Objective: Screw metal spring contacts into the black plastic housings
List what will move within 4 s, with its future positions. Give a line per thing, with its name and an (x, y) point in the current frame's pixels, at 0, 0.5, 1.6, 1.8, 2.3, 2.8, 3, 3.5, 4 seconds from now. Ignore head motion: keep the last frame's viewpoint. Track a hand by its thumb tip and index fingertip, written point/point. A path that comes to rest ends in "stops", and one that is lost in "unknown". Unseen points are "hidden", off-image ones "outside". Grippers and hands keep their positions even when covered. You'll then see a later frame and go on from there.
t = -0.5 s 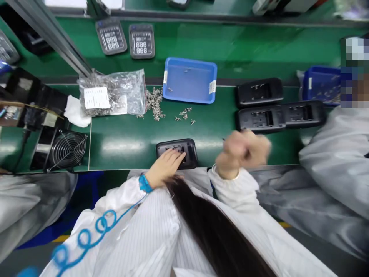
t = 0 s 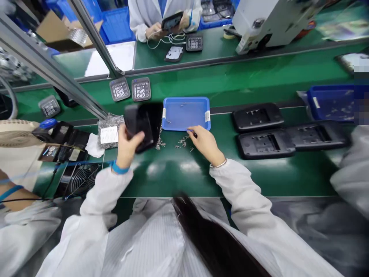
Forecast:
black plastic housing: (143, 125) (163, 73) (161, 76) stops
black plastic housing: (265, 144) (265, 144) (265, 144) (269, 142) (187, 180) stops
black-handled screwdriver: (194, 134) hidden (241, 185) hidden hidden hidden hidden hidden (225, 187)
left hand: (145, 132)/(139, 122) (162, 67)/(158, 72) (194, 188)/(188, 189) (198, 175)/(192, 175) (185, 182)/(184, 181) (184, 174)/(184, 174) (185, 174)/(185, 174) (186, 175)/(188, 166) (188, 177)/(192, 161)
right hand: (188, 132)/(187, 130) (176, 106)/(179, 109) (213, 192)/(204, 187) (265, 150)/(259, 141) (181, 205)/(173, 188) (180, 203)/(172, 186) (180, 202)/(172, 186) (179, 203)/(172, 188) (197, 191)/(193, 181)

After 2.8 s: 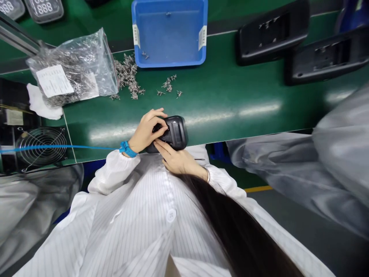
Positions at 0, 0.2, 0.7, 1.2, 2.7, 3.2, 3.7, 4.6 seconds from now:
black plastic housing: (167, 134) (167, 134) (166, 135) (169, 135) (168, 134) (168, 136) (167, 136) outside
black-handled screwdriver: hidden hidden hidden (211, 132) (169, 145) (191, 154) (202, 123) (184, 103)
left hand: (165, 128)/(165, 127) (166, 127)/(166, 127) (167, 128)/(170, 118) (170, 131)/(175, 111) (169, 131)/(174, 111) (169, 127)/(174, 111) (171, 133)/(166, 106) outside
right hand: (163, 157)/(154, 143) (163, 156)/(154, 143) (162, 157)/(154, 145) (179, 141)/(175, 133) (161, 178)/(169, 166) (209, 177)/(202, 177) (182, 103)/(186, 115) (158, 96)/(154, 97)

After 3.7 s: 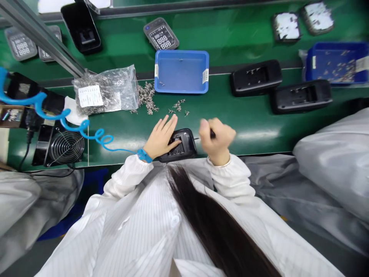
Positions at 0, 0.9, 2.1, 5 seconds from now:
black plastic housing: (177, 145) outside outside outside
black-handled screwdriver: (210, 135) (192, 120) (186, 125) (185, 139)
left hand: (181, 144)/(178, 121) outside/(111, 22) (176, 134)/(176, 133) (183, 144)/(175, 143)
right hand: (194, 118)/(195, 128) (171, 113)/(168, 113) (183, 127)/(176, 127) (173, 144)/(178, 146)

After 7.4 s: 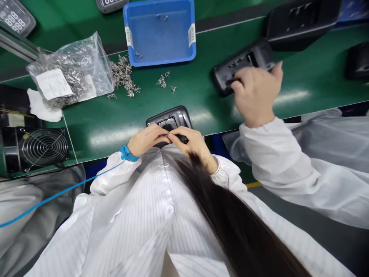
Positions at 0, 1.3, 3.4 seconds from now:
black plastic housing: (170, 125) (173, 125) (167, 133)
black-handled screwdriver: (182, 139) (179, 147) hidden
left hand: (169, 141)/(168, 135) (171, 120)/(169, 119) (173, 123)/(177, 104)

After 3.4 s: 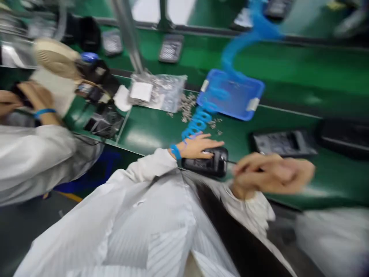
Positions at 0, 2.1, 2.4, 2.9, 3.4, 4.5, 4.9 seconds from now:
black plastic housing: (205, 160) (193, 160) (189, 69) (203, 29) (187, 40) stops
black plastic housing: hidden (315, 169) (315, 169) (315, 169) (315, 169) (255, 169) (225, 159)
black-handled screwdriver: hidden (240, 164) (217, 160) hidden hidden (231, 182) (206, 179)
left hand: (214, 155)/(224, 143) (186, 174)/(202, 174) (193, 76)/(183, 66) (219, 48)/(209, 39) (202, 97)/(204, 97) (220, 163)/(212, 161) (218, 152)/(210, 149)

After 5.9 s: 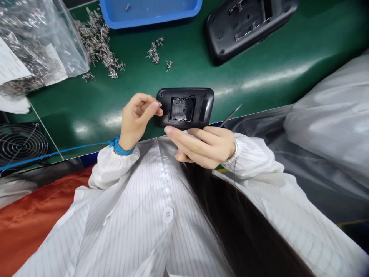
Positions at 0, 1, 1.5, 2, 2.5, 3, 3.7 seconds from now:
black plastic housing: (184, 108) (174, 118) stops
black-handled screwdriver: (212, 135) (185, 146) (187, 144) (187, 143) (176, 144) stops
metal spring contact: (160, 105) (173, 116) (173, 110) (174, 109) (177, 113) (176, 111) (177, 109)
left hand: (160, 103)/(156, 106) (172, 114)/(170, 114) (172, 109)/(170, 109) (174, 106)/(175, 90) (176, 113)/(176, 92) (174, 114)/(173, 113) (175, 111)/(172, 112)
right hand: (178, 151)/(163, 141) (166, 142)/(157, 132) (164, 142)/(155, 133) (185, 125)/(176, 116) (167, 136)/(163, 130) stops

